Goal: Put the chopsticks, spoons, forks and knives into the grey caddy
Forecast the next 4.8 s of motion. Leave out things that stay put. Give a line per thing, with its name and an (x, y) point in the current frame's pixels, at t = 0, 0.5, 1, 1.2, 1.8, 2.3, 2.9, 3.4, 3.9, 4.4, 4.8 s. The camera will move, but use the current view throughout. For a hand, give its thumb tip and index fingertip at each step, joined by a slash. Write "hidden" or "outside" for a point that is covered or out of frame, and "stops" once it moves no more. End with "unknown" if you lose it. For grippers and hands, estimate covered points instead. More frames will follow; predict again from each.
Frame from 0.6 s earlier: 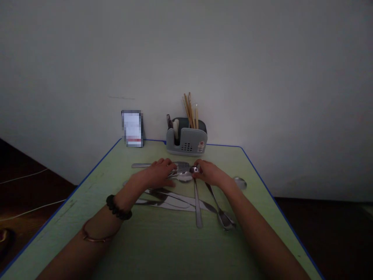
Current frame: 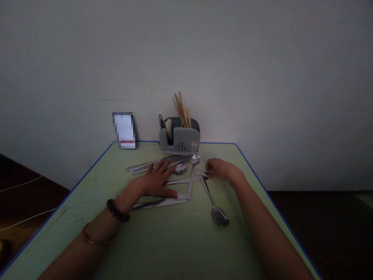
steel spoon with oval bowl: (214, 177) (218, 176) (191, 149) (187, 150) (165, 105) (171, 117) hidden hidden hidden hidden hidden
left hand: (176, 194)/(176, 166) (171, 195)/(171, 165) (181, 169)/(186, 163) (178, 162)/(177, 173) (164, 156)/(163, 144) (166, 141)/(160, 129) (165, 136)/(163, 132) (165, 137)/(163, 132) (165, 136)/(163, 132) (167, 150)/(164, 146) (172, 175)/(172, 173)
right hand: (210, 177)/(207, 171) (213, 173)/(208, 173) (192, 143)/(194, 143) (193, 141)/(193, 142) (172, 91)/(170, 91) (170, 112)/(168, 110) (166, 114)/(168, 117) (169, 111)/(171, 114) (162, 110)/(162, 115) (188, 151)/(187, 151) (197, 174)/(192, 166)

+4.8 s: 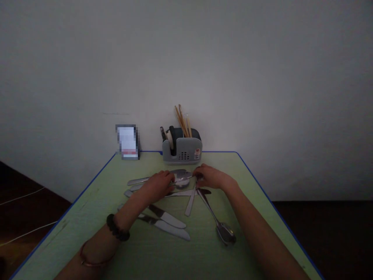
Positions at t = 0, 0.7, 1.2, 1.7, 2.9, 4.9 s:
steel spoon with oval bowl: (177, 181) (181, 179) (180, 174) (178, 170) (186, 158) hidden
left hand: (173, 187)/(173, 184) (175, 180)/(174, 181) (173, 173)/(169, 175) (171, 169)/(166, 174) (175, 172)/(168, 182) (165, 167)/(168, 150)
right hand: (199, 185)/(193, 176) (186, 178)/(187, 184) (188, 179)/(188, 186) (183, 176)/(183, 181) (198, 145)/(195, 150) unknown

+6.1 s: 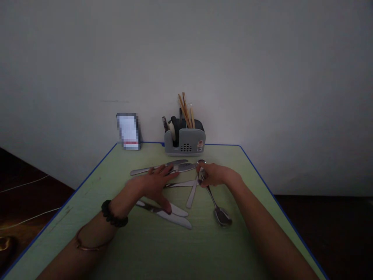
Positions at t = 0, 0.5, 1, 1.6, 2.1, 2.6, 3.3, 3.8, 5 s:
steel spoon with round bowl: (195, 184) (203, 176) (202, 178) (197, 161) (193, 153) (195, 149) (189, 157) (187, 158) (174, 116)
large steel spoon with squared bowl: (214, 203) (215, 194) (216, 198) stops
steel table knife: (160, 213) (167, 212) (169, 213) (172, 209) stops
steel table knife: (159, 203) (162, 201) (163, 201) (169, 200) stops
left hand: (170, 208)/(179, 172) (177, 214)/(182, 171) (178, 213)/(182, 170) (178, 183)/(179, 156) (181, 178)/(188, 160) (178, 159)/(173, 172) (176, 159)/(169, 167) (175, 162)/(175, 169) (164, 154)/(164, 138)
right hand: (204, 187)/(198, 173) (212, 173)/(209, 171) (208, 180)/(204, 176) (207, 162)/(206, 162) (190, 155)/(192, 155) (195, 146)/(195, 148) (198, 160)/(197, 158) (196, 156)/(199, 162) (172, 109)/(175, 116)

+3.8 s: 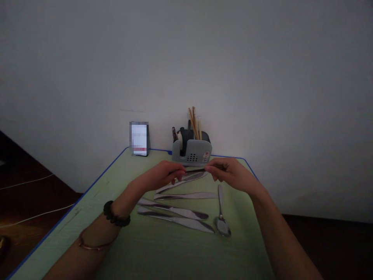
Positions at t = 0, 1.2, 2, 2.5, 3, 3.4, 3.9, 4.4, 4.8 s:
steel spoon with round bowl: (196, 170) (186, 129) hidden hidden hidden hidden hidden hidden hidden
large steel spoon with squared bowl: (221, 212) (221, 212) (221, 212) (221, 212) (221, 212) (222, 214) (232, 207) (235, 198) (211, 172)
steel table knife: (186, 196) (186, 196) (186, 196) (186, 196) (186, 196) (186, 196) (195, 197) (200, 202) (198, 202)
steel table knife: (181, 183) (181, 183) (181, 183) (181, 183) (181, 183) (187, 180) (189, 184) (193, 184) (196, 185)
steel table knife: hidden (177, 176) (177, 176) (177, 176) (177, 176) (177, 181) (180, 181) (184, 182) (184, 182)
steel table knife: (169, 175) (169, 175) (169, 175) (169, 175) (169, 175) (169, 175) (178, 174) (181, 176) (181, 176)
left hand: (184, 172)/(183, 179) (172, 163)/(173, 148) (173, 168)/(178, 154) (174, 170)/(179, 157) (178, 180)/(179, 168) (190, 194)/(187, 177) (196, 193)/(194, 177) (202, 204)/(199, 181) (204, 181)/(205, 178)
right hand: (205, 168)/(207, 174) (184, 123)/(186, 129) (181, 134)/(183, 130) (185, 130)/(184, 129) (212, 182)/(211, 183) (218, 194)/(223, 197) (222, 190)/(225, 193) (225, 176)/(226, 181) (216, 155)/(218, 158)

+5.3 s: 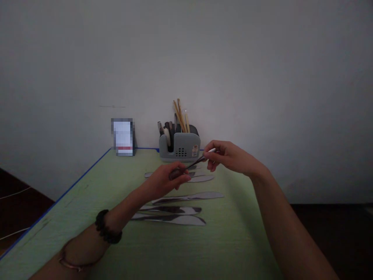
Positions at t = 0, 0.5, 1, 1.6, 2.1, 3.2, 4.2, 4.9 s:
large steel spoon with squared bowl: (192, 164) (195, 170) (191, 166) (189, 166) (185, 156) (172, 122) (170, 131) hidden
steel table knife: (189, 180) (189, 180) (189, 180) (189, 180) (189, 180) (189, 180) (189, 180) (181, 181)
left hand: (190, 177)/(185, 177) (186, 175)/(184, 184) (181, 171)/(181, 184) (181, 186)/(180, 178) (174, 167)/(170, 176) (162, 139)/(162, 135) (161, 142)/(160, 138) (169, 195)/(171, 176)
right hand: (201, 155)/(204, 156) (204, 164)/(206, 173) (204, 159)/(202, 164) (201, 162)/(197, 161) (200, 144)/(197, 150) (172, 114)/(176, 121) (171, 124)/(172, 125) (186, 209)/(186, 181)

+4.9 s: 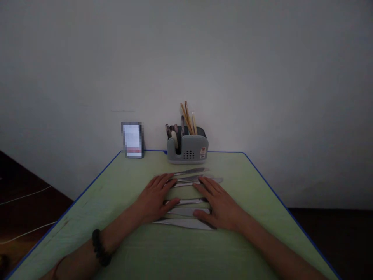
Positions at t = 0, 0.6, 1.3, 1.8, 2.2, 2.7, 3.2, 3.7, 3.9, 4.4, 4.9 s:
steel table knife: (175, 212) (181, 195) (186, 193) (190, 189) stops
steel table knife: (194, 201) (193, 188) (195, 188) (196, 186) stops
left hand: (178, 198)/(179, 179) (183, 190)/(182, 190) (185, 196)/(183, 192) (183, 192)/(178, 191) (185, 192)/(184, 186) (184, 191)/(185, 185) (181, 185)/(181, 180) (180, 181)/(179, 178) (179, 180)/(177, 178) (178, 179)/(175, 180) (182, 186)/(180, 181)
right hand: (195, 213)/(195, 184) (203, 186)/(201, 181) (200, 193)/(201, 188) (202, 187)/(203, 183) (201, 189)/(202, 183) (200, 189)/(203, 186) (206, 184)/(213, 184) (208, 183)/(208, 178) (208, 183)/(208, 178) (211, 182)/(207, 181) (199, 188)/(200, 182)

